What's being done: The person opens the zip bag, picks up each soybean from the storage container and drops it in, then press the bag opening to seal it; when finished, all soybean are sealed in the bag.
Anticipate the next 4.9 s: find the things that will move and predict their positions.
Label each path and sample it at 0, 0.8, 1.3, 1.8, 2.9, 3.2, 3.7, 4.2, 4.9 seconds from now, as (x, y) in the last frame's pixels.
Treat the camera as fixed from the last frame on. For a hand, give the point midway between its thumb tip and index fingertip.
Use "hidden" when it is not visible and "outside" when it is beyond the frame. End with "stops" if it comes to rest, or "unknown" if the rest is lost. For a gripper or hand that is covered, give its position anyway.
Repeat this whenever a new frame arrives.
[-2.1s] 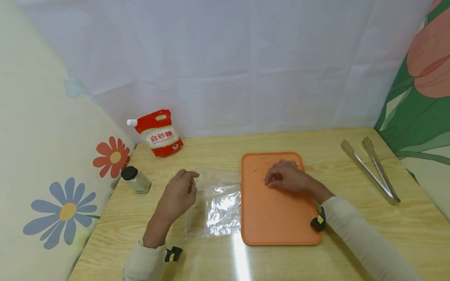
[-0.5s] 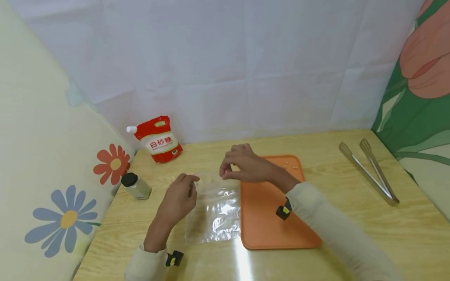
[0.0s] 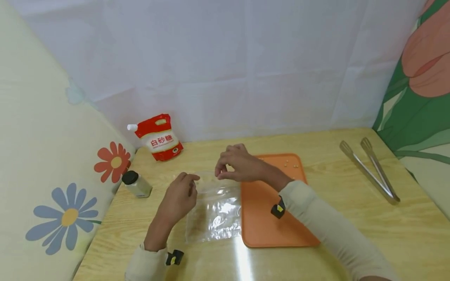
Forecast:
soybean: (263, 180) (263, 180) (263, 180) (263, 180) (263, 180) (261, 181) (262, 180) (263, 180) (227, 172)
right hand: (204, 177) (237, 168) (250, 176) (248, 179) (247, 179) (245, 180) (247, 179) (246, 179) (213, 172)

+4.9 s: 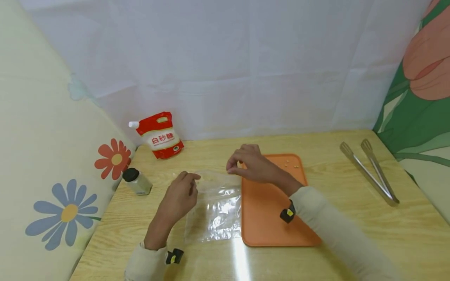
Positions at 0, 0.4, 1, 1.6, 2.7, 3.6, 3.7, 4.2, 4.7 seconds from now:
soybean: (228, 171) (216, 175) hidden hidden hidden hidden hidden hidden hidden
soybean: hidden (292, 177) (292, 177) (292, 177) (292, 177) (292, 177) (291, 177) (271, 167) (237, 169)
right hand: (214, 171) (202, 175) (211, 167) (239, 166) (276, 177) (276, 177) (275, 176) (256, 168) (223, 169)

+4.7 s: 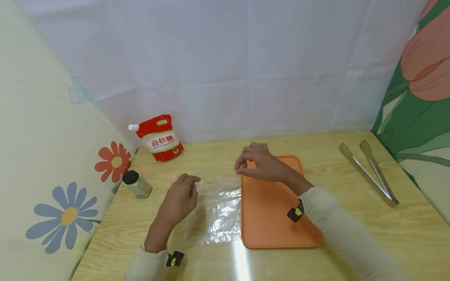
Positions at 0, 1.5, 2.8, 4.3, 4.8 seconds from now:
soybean: hidden hidden (285, 167) (222, 174) (217, 175)
right hand: (223, 171) (256, 161) (269, 167) (209, 175) (204, 176)

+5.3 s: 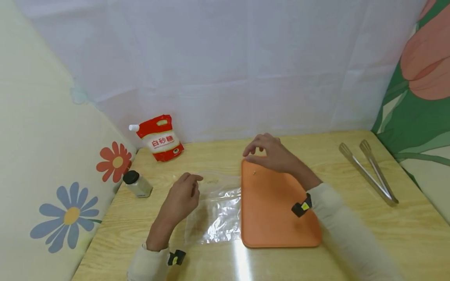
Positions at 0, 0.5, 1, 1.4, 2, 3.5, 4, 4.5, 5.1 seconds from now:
soybean: (266, 165) (266, 165) (266, 165) (266, 165) (266, 166) (267, 164) (253, 156) (224, 168) (218, 172)
right hand: (231, 158) (255, 159) (253, 161) (251, 164) (251, 164) (252, 165) (238, 158) (211, 169) (205, 173)

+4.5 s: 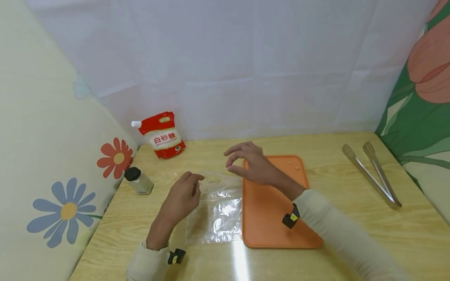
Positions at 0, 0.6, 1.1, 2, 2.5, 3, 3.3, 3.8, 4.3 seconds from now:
soybean: (257, 171) (257, 171) (257, 171) (257, 171) (256, 171) (257, 170) (254, 165) (229, 171) (223, 175)
right hand: (214, 168) (207, 172) (239, 159) (241, 170) (241, 171) (243, 169) (238, 164) (215, 172) (211, 175)

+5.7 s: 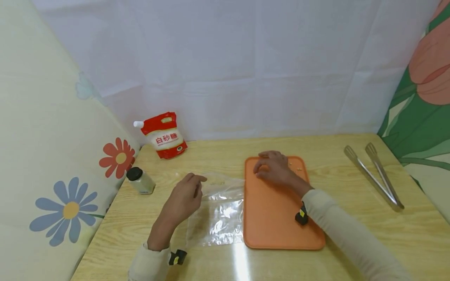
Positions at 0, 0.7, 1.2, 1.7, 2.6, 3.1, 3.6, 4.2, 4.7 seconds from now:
soybean: (257, 174) (256, 174) (257, 172) (247, 163) hidden hidden hidden hidden hidden
right hand: (241, 173) (242, 172) (242, 172) (233, 165) (226, 163) (263, 160) (284, 166) stops

